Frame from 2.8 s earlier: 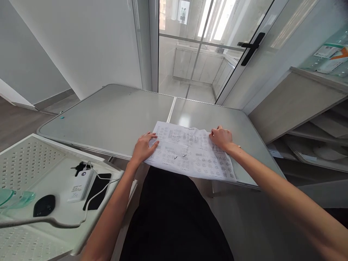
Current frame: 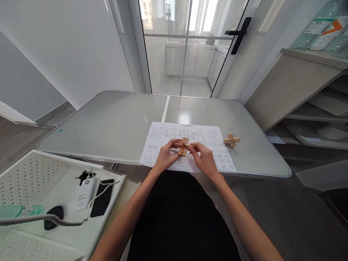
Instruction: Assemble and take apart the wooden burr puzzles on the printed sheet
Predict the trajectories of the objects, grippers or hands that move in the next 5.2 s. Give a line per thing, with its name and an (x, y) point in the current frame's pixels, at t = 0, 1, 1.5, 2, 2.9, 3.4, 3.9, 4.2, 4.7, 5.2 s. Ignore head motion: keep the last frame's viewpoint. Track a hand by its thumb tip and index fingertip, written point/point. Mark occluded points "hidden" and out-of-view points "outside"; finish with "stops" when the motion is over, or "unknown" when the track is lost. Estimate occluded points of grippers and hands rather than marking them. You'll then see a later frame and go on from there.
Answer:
darker brown wooden burr puzzle: (184, 147) (184, 149) (184, 150) (184, 150) (184, 147) (175, 150) (175, 151) (181, 152) (185, 144) (199, 148)
left hand: (186, 153)/(183, 141) (188, 162)/(185, 142) (189, 163)/(185, 142) (189, 163)/(186, 142) (187, 163)/(183, 137) (180, 162)/(173, 139) (180, 164)/(174, 140) (185, 168)/(179, 141) (184, 143)/(182, 146) (196, 153)/(193, 165)
right hand: (189, 147)/(188, 148) (190, 148)/(189, 149) (191, 148)/(189, 149) (190, 149)/(189, 149) (198, 141)/(197, 135) (188, 153)/(195, 138) (186, 152)/(181, 148) (187, 149)/(186, 149) (193, 141)/(193, 142) (208, 138)/(209, 141)

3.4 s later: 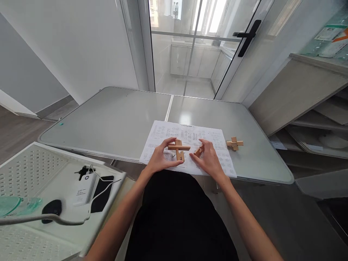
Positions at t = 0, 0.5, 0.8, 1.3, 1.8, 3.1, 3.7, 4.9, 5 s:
darker brown wooden burr puzzle: (179, 150) (179, 151) (184, 152) (188, 145) (202, 150) (199, 146) (170, 129) (158, 131) (158, 130)
left hand: (183, 163)/(177, 139) (183, 164)/(178, 139) (188, 168)/(183, 141) (188, 143)/(186, 146) (200, 154)/(197, 166) (203, 152)/(201, 142) (173, 134)/(174, 126) (153, 134)/(151, 126) (153, 134)/(151, 126)
right hand: (191, 153)/(198, 139) (189, 152)/(185, 148) (190, 149)/(190, 150) (197, 142)/(197, 143) (213, 139)/(213, 143) (208, 151)/(204, 150) (211, 148)/(207, 151) stops

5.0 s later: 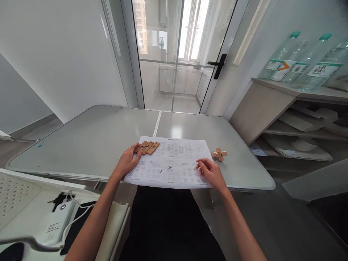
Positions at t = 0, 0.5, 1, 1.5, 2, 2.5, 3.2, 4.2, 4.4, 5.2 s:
lighter tan wooden burr puzzle: (219, 154) (219, 154) (219, 154) (219, 154) (219, 154) (217, 155) (214, 154) (206, 152) stops
right hand: (199, 162)/(197, 164) (198, 162)/(196, 164) (198, 162)/(196, 164) (199, 162)/(197, 163) (199, 161)/(198, 162) (207, 158)/(218, 152) (208, 157)/(212, 151) (207, 158)/(207, 154) (206, 158)/(207, 155) (206, 159)/(207, 157)

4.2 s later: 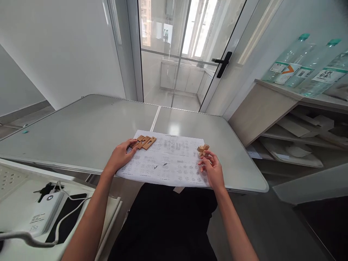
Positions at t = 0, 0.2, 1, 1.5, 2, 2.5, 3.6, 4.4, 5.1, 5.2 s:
lighter tan wooden burr puzzle: (203, 151) (202, 151) (202, 152) (200, 153) (196, 156) (179, 161) (173, 161) (175, 161) (171, 154) (173, 154)
left hand: (139, 147)/(138, 141) (139, 147)/(139, 142) (140, 147)/(140, 142) (140, 147)/(140, 142) (139, 147)/(139, 141) (169, 154)/(174, 149) (171, 152)/(179, 155) (172, 153)/(180, 162) (168, 149)/(169, 157) (170, 150)/(169, 158)
right hand: (203, 157)/(204, 153) (203, 157)/(204, 154) (203, 158)/(203, 156) (203, 158)/(202, 156) (202, 158)/(201, 160) (184, 165)/(183, 168) (181, 163)/(177, 158) (179, 164)/(180, 154) (191, 159)/(192, 156) (191, 160)/(191, 159)

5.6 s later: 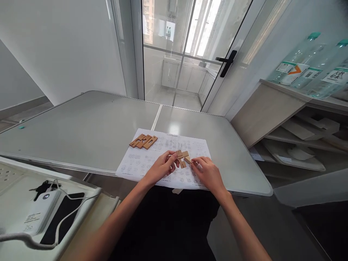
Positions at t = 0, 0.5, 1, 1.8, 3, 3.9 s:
lighter tan wooden burr puzzle: (183, 157) (192, 157) (195, 156) (189, 159) (162, 143) (151, 143)
left hand: (179, 153)/(179, 159) (190, 155)/(190, 154) (193, 158)/(190, 156) (189, 157)/(184, 152) (168, 151)/(166, 141) (136, 133)/(132, 129)
right hand: (192, 163)/(191, 161) (191, 164)/(190, 167) (202, 161)/(201, 163) (200, 160)/(199, 159) (206, 158)/(201, 163) (206, 158)/(201, 163)

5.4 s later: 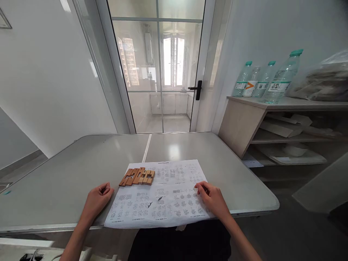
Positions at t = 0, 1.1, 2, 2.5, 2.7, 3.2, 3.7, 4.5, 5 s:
left hand: (112, 192)/(101, 195) (112, 189)/(103, 194) (113, 189)/(103, 193) (114, 191)/(104, 195) (114, 191)/(105, 195) (116, 192)/(107, 196) (113, 192)/(105, 196) (113, 193)/(106, 198) (113, 195)/(106, 200)
right hand: (197, 184)/(195, 191) (198, 183)/(195, 189) (198, 183)/(196, 190) (198, 185)/(197, 191) (198, 185)/(197, 192) (198, 191)/(198, 195) (195, 195)/(195, 200) (194, 199)/(196, 203) (194, 194)/(197, 201)

